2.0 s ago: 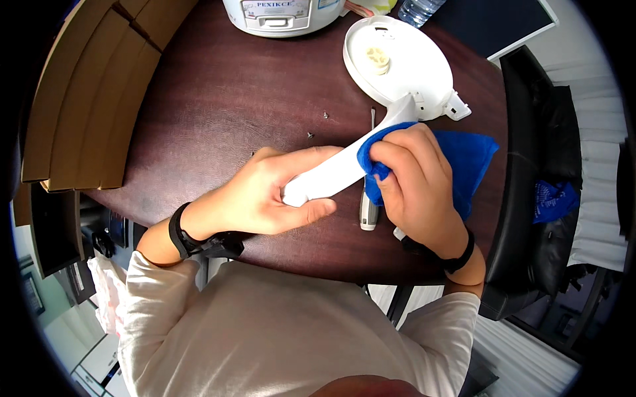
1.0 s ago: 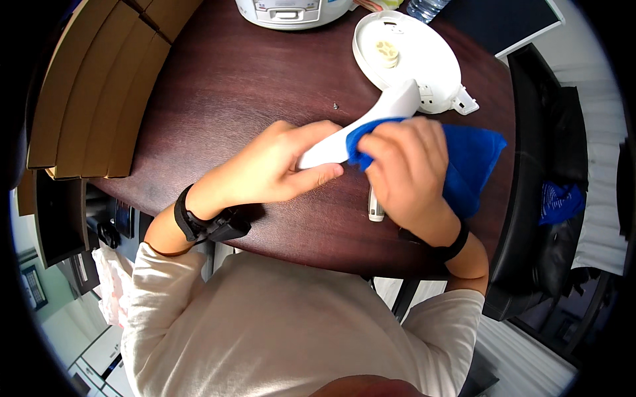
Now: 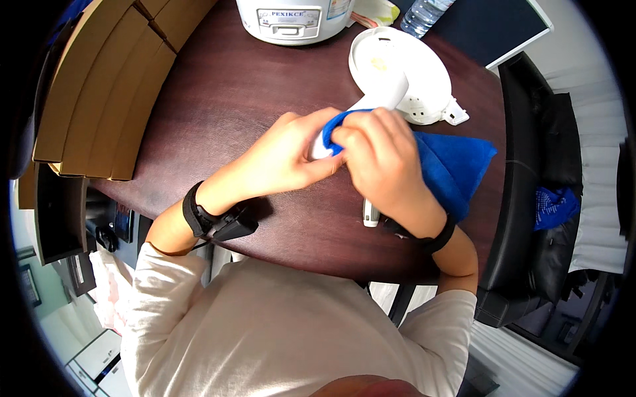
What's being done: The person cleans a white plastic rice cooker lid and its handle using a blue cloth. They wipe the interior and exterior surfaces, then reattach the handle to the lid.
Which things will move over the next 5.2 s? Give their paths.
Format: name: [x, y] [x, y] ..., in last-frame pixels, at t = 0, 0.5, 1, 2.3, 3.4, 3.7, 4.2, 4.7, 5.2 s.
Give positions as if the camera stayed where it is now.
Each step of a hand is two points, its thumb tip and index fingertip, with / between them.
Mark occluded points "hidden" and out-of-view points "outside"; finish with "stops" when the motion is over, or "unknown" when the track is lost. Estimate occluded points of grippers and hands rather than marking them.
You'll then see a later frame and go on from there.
white plastic rice cooker handle: [362, 107] [361, 109] [348, 111] [339, 131] [346, 135] [350, 130] [350, 127] [383, 76] [413, 75]
blue cloth: [447, 164] [445, 163] [447, 162] [446, 163] [453, 159] [430, 149] [450, 154] [430, 173] [436, 173]
left hand: [343, 157]/[347, 131] [342, 154]/[350, 129] [339, 157]/[344, 129] [334, 160]/[339, 139] [340, 169]/[344, 147] [342, 171]/[345, 147] [337, 167]/[342, 144] [386, 147]/[394, 81] [414, 144]/[422, 71]
right hand: [342, 148]/[342, 135] [341, 152]/[342, 143] [349, 151]/[347, 133] [357, 151]/[359, 139] [372, 145]/[378, 131] [457, 97]/[459, 84] [510, 100]/[504, 89] [438, 138]/[429, 109] [459, 140]/[450, 111]

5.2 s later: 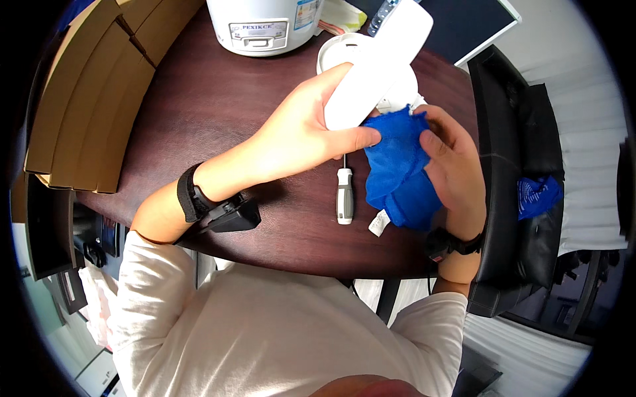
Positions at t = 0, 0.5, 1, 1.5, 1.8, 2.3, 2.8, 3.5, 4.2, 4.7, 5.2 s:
white plastic rice cooker handle: [372, 76] [364, 65] [351, 52] [332, 123] [331, 141] [317, 136] [314, 133] [312, 151] [311, 151] [309, 157] [314, 167]
blue cloth: [400, 166] [400, 165] [401, 156] [410, 131] [382, 121] [415, 147] [417, 148] [409, 147] stops
left hand: [376, 140]/[380, 72] [377, 127]/[377, 67] [368, 109]/[366, 60] [349, 157]/[346, 135] [338, 176]/[343, 149] [326, 172]/[329, 133] [322, 169]/[325, 143] [322, 181]/[326, 156] [324, 184]/[330, 155] [322, 187]/[330, 153] [322, 197]/[333, 173]
right hand: [421, 133]/[413, 107] [398, 155]/[406, 143] [410, 140]/[391, 136] [436, 106]/[422, 98] [371, 130]/[378, 125] [342, 145]/[341, 126] [339, 145]/[337, 125] [336, 160]/[335, 141] [338, 169]/[335, 151] stops

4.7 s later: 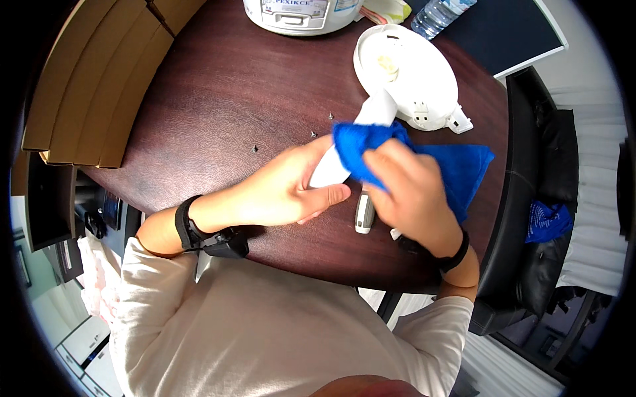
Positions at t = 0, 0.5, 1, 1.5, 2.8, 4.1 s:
white plastic rice cooker handle: [336, 159] [340, 171] [348, 136] [343, 171] [376, 148] [376, 166]
blue cloth: [449, 169] [451, 169] [408, 148] [450, 171] [445, 178] [482, 174]
left hand: [346, 195]/[360, 157] [344, 206]/[360, 180] [341, 190]/[353, 161] [343, 204]/[356, 171] [342, 204]/[352, 178] [340, 213]/[351, 191]
right hand: [365, 178]/[364, 159] [362, 179]/[362, 158] [402, 159]/[411, 142] [352, 167]/[374, 173] [343, 188]/[363, 193] [412, 119]/[423, 139]

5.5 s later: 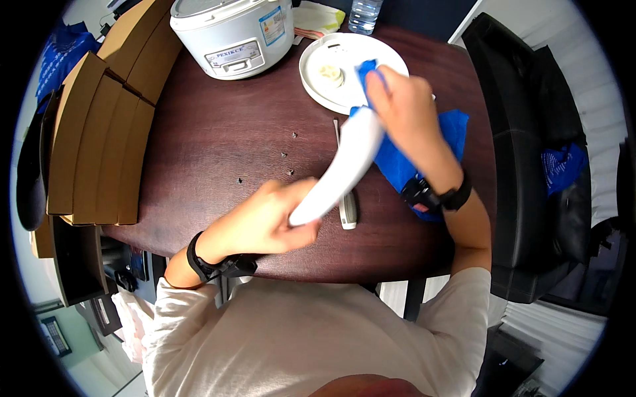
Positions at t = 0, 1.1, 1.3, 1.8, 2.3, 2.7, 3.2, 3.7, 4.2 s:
white plastic rice cooker handle: [346, 167] [301, 153] [315, 140] [304, 130] [282, 166] [291, 133] [287, 124] [284, 122] [278, 201]
blue cloth: [399, 159] [426, 145] [393, 149] [371, 146] [394, 151] [351, 145] [410, 140] [408, 141] [373, 154]
left hand: [313, 222]/[328, 204] [294, 129]/[308, 139] [292, 138]/[308, 146] [285, 127]/[311, 137] [276, 121]/[302, 136] [277, 123]/[298, 137] [273, 126]/[290, 145] [269, 126]/[286, 147] [269, 131]/[292, 130]
right hand: [368, 81]/[383, 97] [312, 115]/[332, 121] [381, 59]/[392, 71] [355, 62]/[374, 84] [279, 139]/[300, 140] [337, 58]/[355, 80] [309, 82]/[330, 91] [297, 89]/[320, 98] [255, 155]/[276, 159]

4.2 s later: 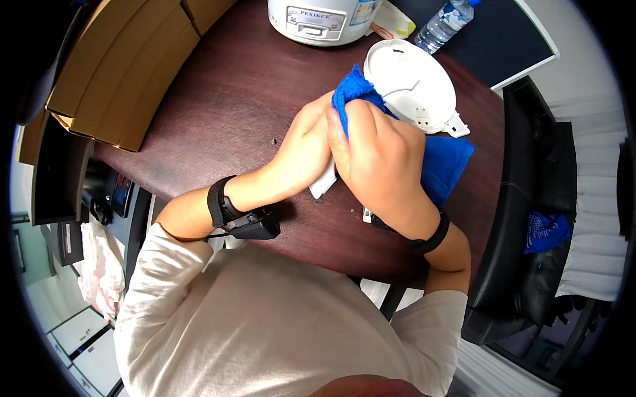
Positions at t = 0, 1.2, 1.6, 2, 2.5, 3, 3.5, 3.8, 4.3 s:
white plastic rice cooker handle: [328, 174] [289, 78] [253, 64] [274, 72] [287, 88] [279, 83] [303, 96] [302, 98] [300, 100]
blue cloth: [442, 162] [409, 164] [374, 155] [416, 160] [420, 160] [377, 167] [423, 164] [417, 163] [418, 167]
left hand: [347, 104]/[366, 112] [283, 42]/[307, 69] [246, 32]/[271, 53] [258, 43]/[283, 63] [274, 55]/[297, 78] [275, 46]/[296, 70] [312, 61]/[318, 87] [313, 76]/[319, 90] [308, 78]/[308, 99]
right hand: [327, 121]/[351, 133] [320, 184]/[328, 164] [365, 164]/[377, 153] [354, 158]/[344, 160] [329, 162]/[350, 150] [381, 146]/[381, 132] [329, 159]/[342, 143] [338, 157]/[346, 141] [370, 139]/[333, 138]

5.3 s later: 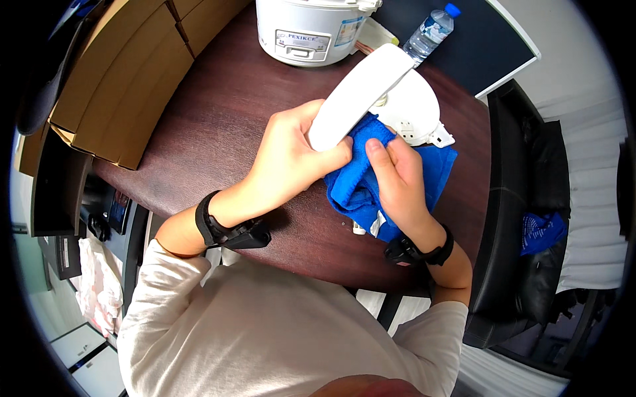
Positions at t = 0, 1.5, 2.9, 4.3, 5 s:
white plastic rice cooker handle: [356, 95] [357, 139] [385, 158] [384, 172] [414, 134]
blue cloth: [363, 179] [403, 158] [419, 162] [436, 168] [450, 154]
left hand: [352, 145]/[348, 121] [371, 90]/[384, 112] [414, 126]/[413, 149] [426, 146]/[407, 178] [443, 89]/[432, 130]
right hand: [370, 139]/[368, 156] [436, 118]/[425, 102] [438, 111]/[442, 102] [462, 110]/[471, 99] [491, 126]/[488, 117]

